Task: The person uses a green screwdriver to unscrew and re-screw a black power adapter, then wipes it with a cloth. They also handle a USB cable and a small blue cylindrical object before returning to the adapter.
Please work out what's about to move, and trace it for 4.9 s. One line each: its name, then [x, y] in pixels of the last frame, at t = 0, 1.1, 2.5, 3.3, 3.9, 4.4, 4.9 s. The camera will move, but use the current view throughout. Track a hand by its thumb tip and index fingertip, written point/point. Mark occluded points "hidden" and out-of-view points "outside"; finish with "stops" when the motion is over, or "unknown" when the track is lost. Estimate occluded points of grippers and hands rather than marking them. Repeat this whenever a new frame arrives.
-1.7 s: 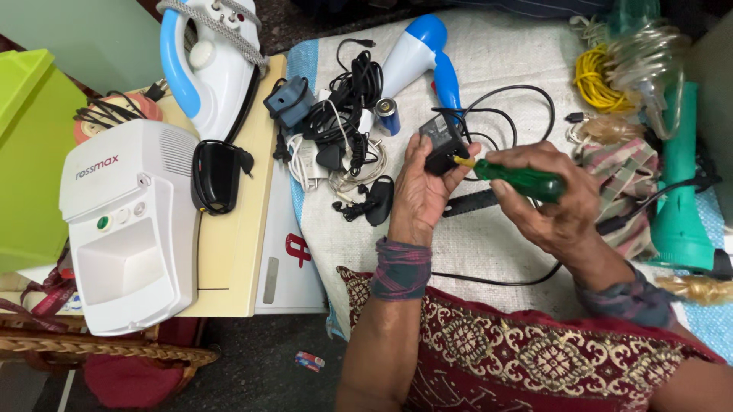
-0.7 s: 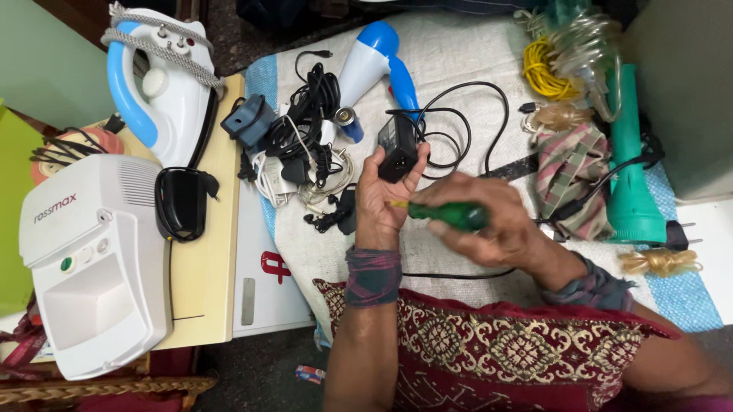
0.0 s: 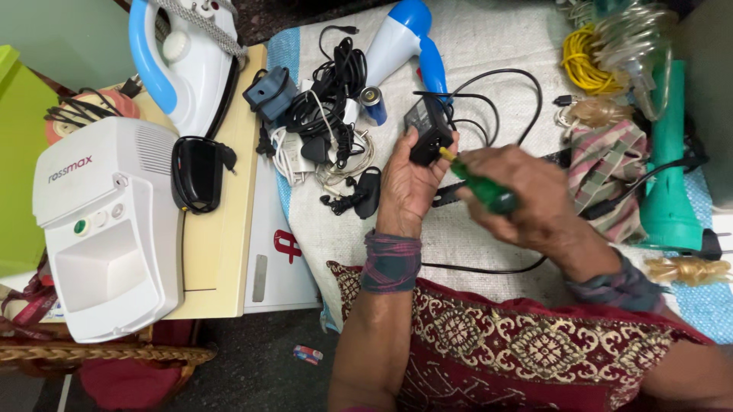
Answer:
green-handled screwdriver: [480, 185] [495, 173] [521, 148] [515, 150] [525, 146] [493, 167] [489, 176]
right hand: [462, 189]/[479, 177] [469, 180]/[492, 157] [511, 148]/[533, 129] [494, 158]/[525, 131] [514, 146]/[537, 126] [483, 185]/[495, 159] [470, 184]/[488, 161]

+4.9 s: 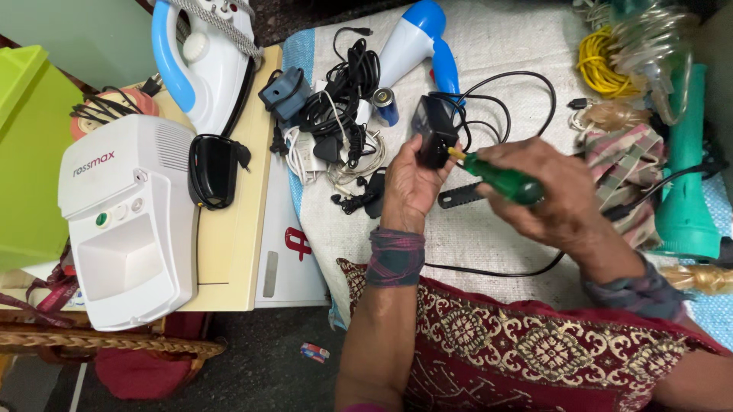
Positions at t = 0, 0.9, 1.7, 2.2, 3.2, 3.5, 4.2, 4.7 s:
black power adapter: [435, 130] [439, 149] [422, 138] [427, 137] [431, 138] [432, 137] stops
green-handled screwdriver: [498, 177] [620, 114] [589, 136] [502, 161] [554, 156] [514, 163] [511, 164] [503, 168]
left hand: [417, 137]/[430, 132] [424, 152]/[455, 110] [406, 127]/[425, 119] [401, 129]/[409, 112] [412, 133]/[408, 115] [413, 132]/[409, 115] [416, 133]/[412, 116] [420, 133]/[416, 114]
right hand: [480, 184]/[498, 162] [644, 116]/[658, 92] [615, 130]/[620, 110] [481, 170]/[511, 141] [502, 152]/[503, 147] [482, 163]/[493, 144] [479, 165]/[490, 146] [472, 167]/[480, 147]

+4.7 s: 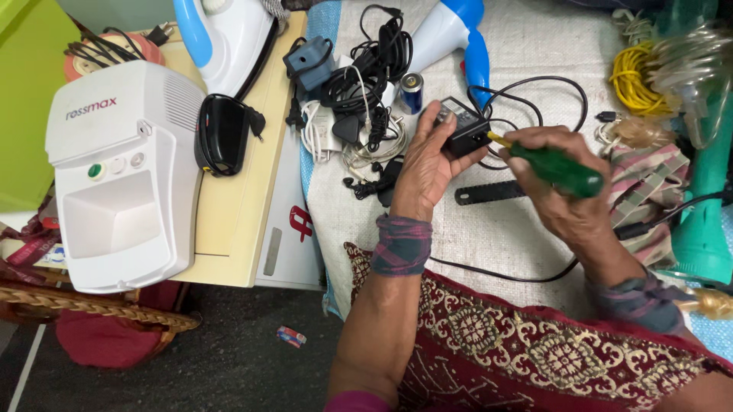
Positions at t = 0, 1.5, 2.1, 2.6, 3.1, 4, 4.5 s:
black power adapter: [464, 127] [465, 126] [469, 128] [465, 130] [468, 131] [448, 122] [456, 121]
green-handled screwdriver: [547, 165] [560, 202] [556, 194] [564, 165] [584, 157] [582, 118] [607, 138]
left hand: [450, 120]/[443, 101] [451, 119]/[445, 98] [456, 121]/[449, 96] [452, 123]/[447, 103] [456, 122]/[451, 101] [453, 126]/[429, 90] [435, 111]/[458, 107]
right hand: [512, 160]/[527, 139] [515, 188]/[523, 170] [522, 191]/[528, 172] [527, 165]/[537, 145] [547, 154]/[558, 134] [579, 110]/[574, 115] [565, 147]/[588, 111]

